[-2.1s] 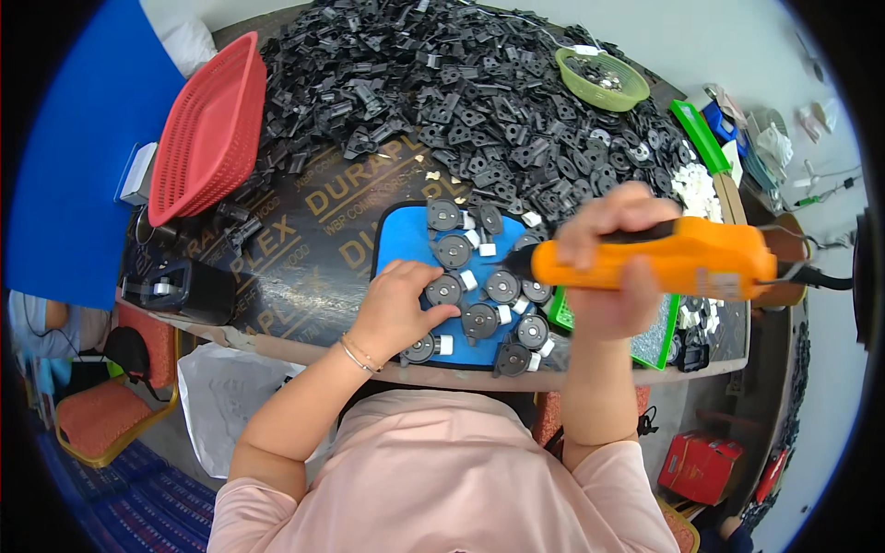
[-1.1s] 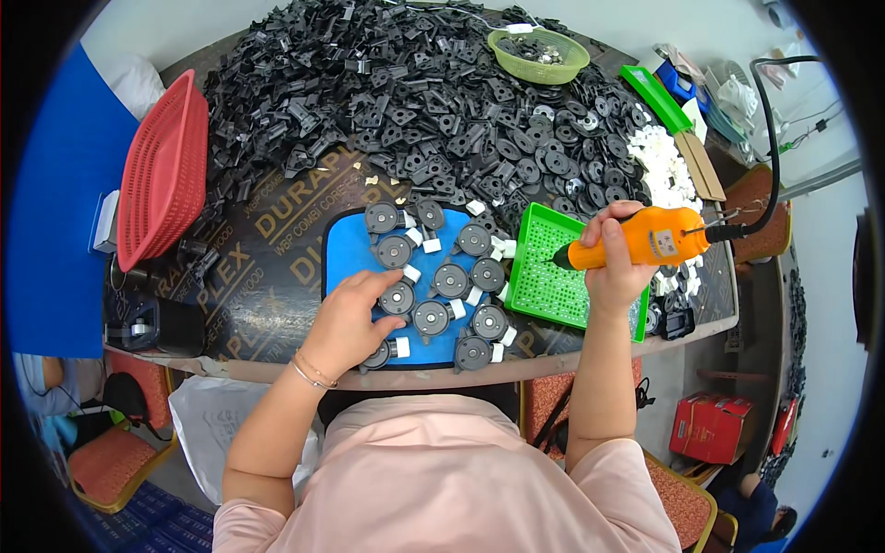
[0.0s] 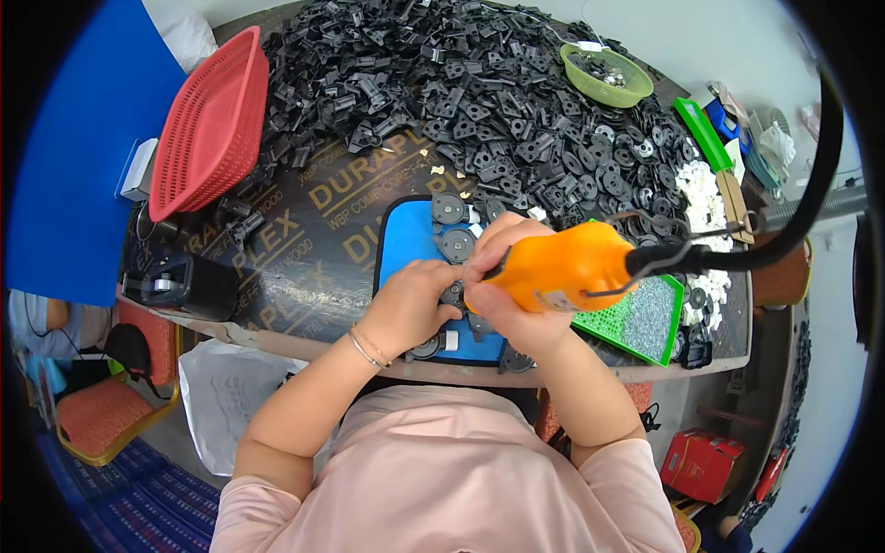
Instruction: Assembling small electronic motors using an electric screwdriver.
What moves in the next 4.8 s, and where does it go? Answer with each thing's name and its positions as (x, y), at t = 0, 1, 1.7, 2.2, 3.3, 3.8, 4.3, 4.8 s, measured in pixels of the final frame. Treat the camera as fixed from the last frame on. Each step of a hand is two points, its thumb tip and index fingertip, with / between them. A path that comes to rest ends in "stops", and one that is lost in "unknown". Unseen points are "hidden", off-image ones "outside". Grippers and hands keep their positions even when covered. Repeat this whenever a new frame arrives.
orange electric screwdriver: (556, 270) (694, 266) (685, 268) (693, 277) (703, 250) (680, 263) (705, 270) (578, 234)
round black motor with white connector: (452, 294) (460, 302) (457, 321) stops
round black motor with white connector: (456, 245) (456, 245) (464, 262) (469, 268) stops
left hand: (455, 314)/(462, 279) (442, 315)/(463, 270) (461, 288)/(464, 249) (462, 294)/(472, 248) stops
right hand: (464, 292)/(483, 260) (661, 246)/(674, 224) (660, 244)/(673, 236) (669, 263)/(678, 239) (668, 238)/(677, 213) (647, 247)/(660, 234) (676, 251)/(685, 234) (498, 249)/(516, 222)

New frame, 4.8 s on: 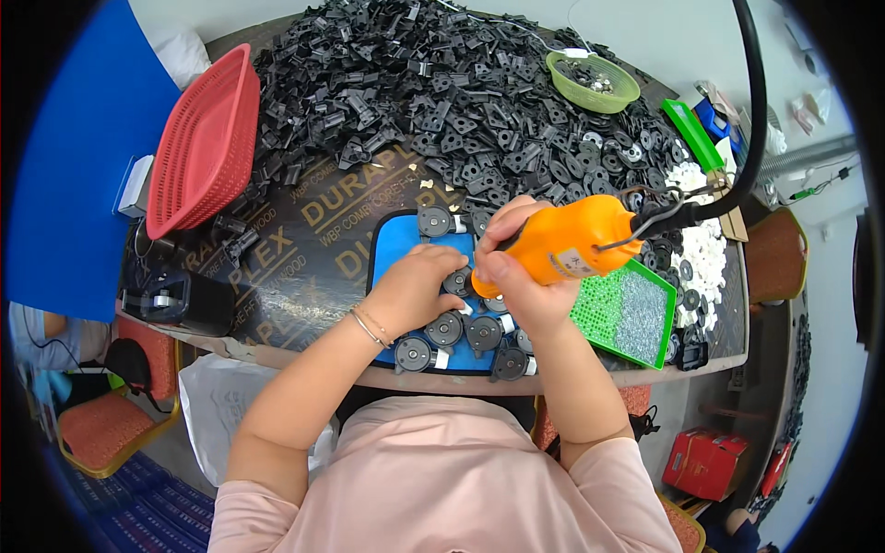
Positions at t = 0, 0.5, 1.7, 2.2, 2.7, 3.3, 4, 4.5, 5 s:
orange electric screwdriver: (559, 243) (576, 249) (667, 261) (603, 233) (551, 216) (687, 243) (666, 252) (696, 263) (568, 236)
round black motor with white connector: (458, 282) (458, 281) (470, 314) stops
round black motor with white connector: (434, 221) (434, 221) (448, 256) (455, 255) (457, 255) (453, 253) (464, 266) (468, 268) (470, 271)
left hand: (455, 306)/(464, 261) (454, 306)/(462, 262) (441, 280)/(451, 239) (450, 280)/(458, 240) (453, 280)/(460, 242) (449, 280)/(449, 240) (469, 288)/(448, 252) (471, 292)/(465, 249) (474, 292)/(471, 256)
right hand: (480, 261)/(497, 234) (511, 273)/(526, 232) (636, 245)/(649, 234) (538, 230)/(558, 205) (477, 230)/(497, 204) (655, 227)/(663, 206) (634, 232)/(648, 223) (671, 243)/(677, 227) (493, 248)/(514, 221)

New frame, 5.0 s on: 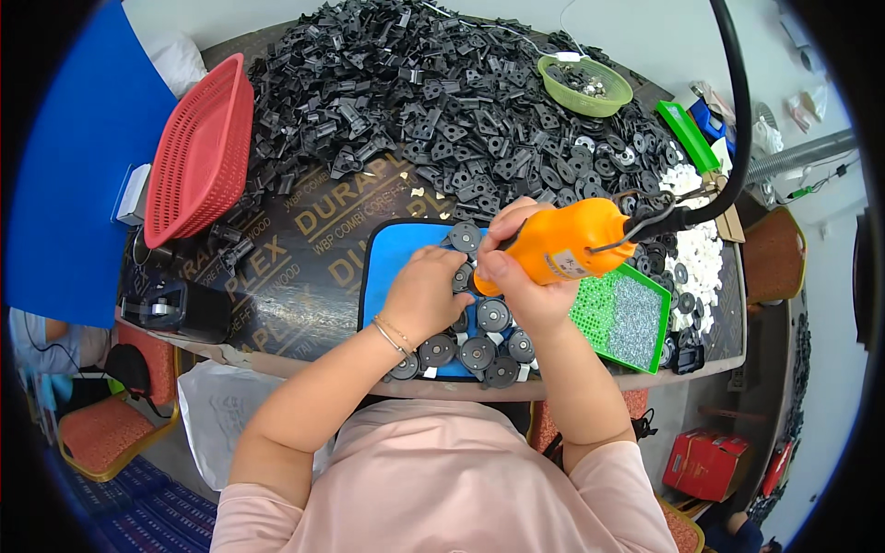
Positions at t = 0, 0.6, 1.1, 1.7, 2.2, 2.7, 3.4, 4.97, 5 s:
orange electric screwdriver: (556, 245) (632, 251) (674, 276) (667, 267) (685, 272) (591, 236) (635, 235) (628, 272) (627, 271)
round black motor with white connector: (465, 236) (465, 236) (466, 239) (475, 280) stops
left hand: (468, 299)/(464, 262) (466, 301)/(466, 266) (472, 257)/(456, 220) (467, 297)/(484, 264) (463, 299)/(473, 265) (469, 300)/(476, 266) (468, 300)/(475, 267) (481, 298)/(472, 286) (481, 298)/(473, 285)
right hand: (481, 257)/(501, 230) (584, 264)/(587, 219) (649, 256)/(664, 244) (640, 248)/(656, 237) (658, 250)/(668, 239) (525, 235)/(546, 214) (569, 235)/(584, 202) (567, 272)/(587, 238) (570, 271)/(586, 236)

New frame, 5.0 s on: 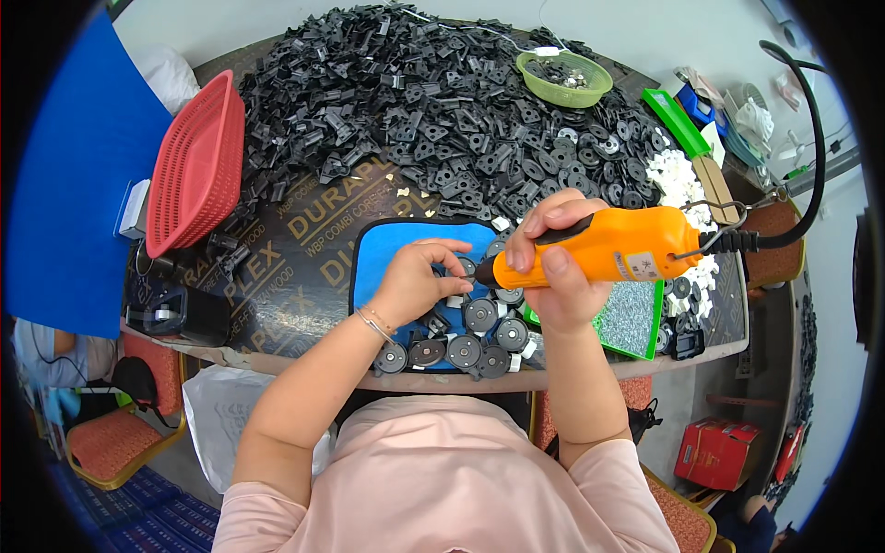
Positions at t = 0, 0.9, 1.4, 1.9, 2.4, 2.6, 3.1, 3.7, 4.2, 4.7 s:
orange electric screwdriver: (597, 249) (517, 207) (663, 240) (658, 247) (658, 246) (664, 246) (507, 280) (493, 287) (482, 293) (479, 296)
round black motor with white connector: (463, 270) (459, 273) (451, 253) stops
round black motor with white connector: (390, 358) (390, 358) (390, 358) (390, 358) (390, 358) (389, 357) (409, 321) stops
left hand: (468, 292)/(459, 279) (464, 293)/(462, 261) (459, 276)/(449, 244) (429, 298)/(416, 262) (395, 375)/(388, 323) (398, 384)/(391, 331) (419, 342)/(407, 303) stops
right hand: (539, 252)/(554, 217) (450, 233)/(467, 202) (634, 226)/(645, 208) (629, 231)/(640, 218) (635, 229)/(644, 219) (649, 228)/(654, 217) (435, 305)/(447, 263) unknown

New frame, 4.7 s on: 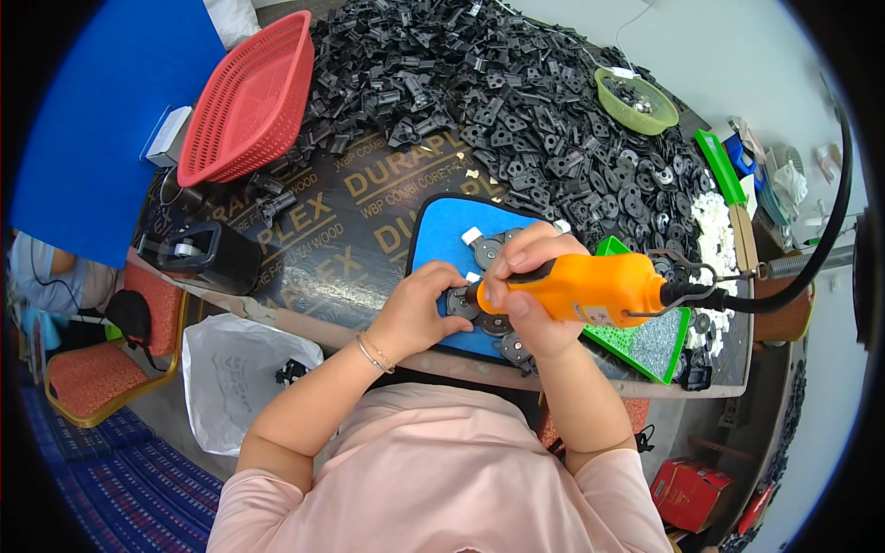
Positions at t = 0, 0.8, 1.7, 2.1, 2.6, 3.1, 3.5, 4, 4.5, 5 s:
orange electric screwdriver: (573, 290) (552, 275) (699, 288) (698, 294) (711, 301) (589, 296) (659, 305) (697, 301) (695, 298) (664, 323)
round black motor with white connector: (462, 303) (460, 303) (448, 297) (446, 309) (450, 307) (452, 310) (453, 310) (446, 309) (448, 321) (453, 318)
left hand: (467, 326)/(462, 285) (467, 323)/(461, 286) (461, 320)/(439, 282) (447, 339)/(448, 289) (451, 335)/(453, 289) (456, 333)/(460, 290) (463, 337)/(464, 288) (447, 331)/(450, 291) (449, 345)/(447, 305) (459, 342)/(454, 299)
right hand: (495, 298)/(512, 264) (467, 293)/(483, 263) (676, 267)/(689, 260) (673, 272)/(686, 264) (696, 278)/(707, 267) (501, 307)/(523, 277) (611, 303)/(626, 272) (675, 281)/(687, 271) (669, 278)/(684, 269) (624, 329)/(632, 293)

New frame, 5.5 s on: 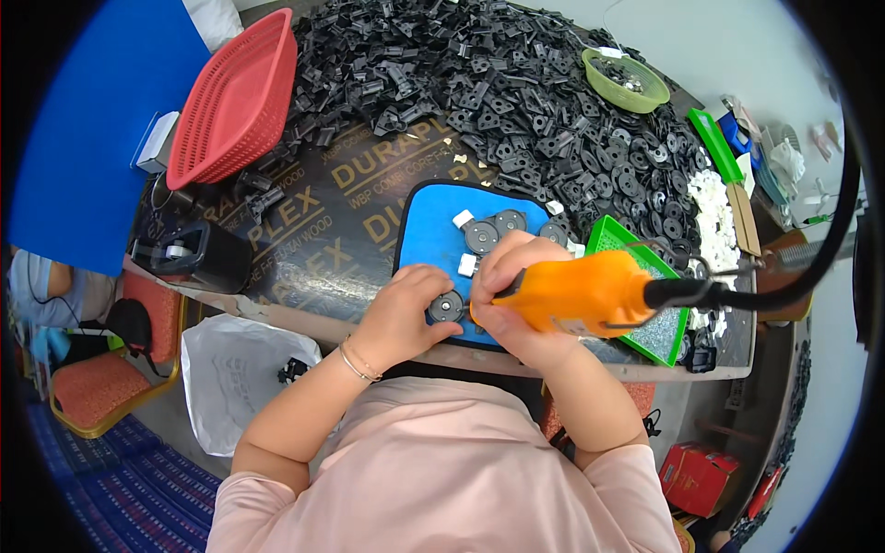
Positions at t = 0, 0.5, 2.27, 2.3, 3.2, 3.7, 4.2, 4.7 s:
orange electric screwdriver: (567, 294) (705, 281) (711, 302) (711, 301) (707, 299) (719, 324) (665, 321) (643, 332)
round black motor with white connector: (445, 306) (440, 302) (404, 280) stops
round black motor with white connector: (514, 330) (514, 330) (514, 330) (515, 331) (506, 321) (486, 304) hidden hidden
round black motor with white connector: (542, 349) (542, 349) (542, 349) (542, 349) (542, 349) (541, 342) (520, 329) (515, 329)
left hand: (453, 331)/(449, 290) (446, 325)/(446, 283) (504, 340)/(500, 312) (506, 350)/(507, 318) (495, 351)/(520, 308) (526, 361)/(544, 326) (512, 353)/(527, 310) (511, 349)/(522, 310)
right hand: (470, 312)/(491, 281) (720, 299)/(713, 249) (706, 291)/(714, 275) (700, 289)/(710, 274) (685, 282)/(695, 271) (706, 318)/(711, 291) (601, 323)/(619, 289) (557, 329)/(578, 307)

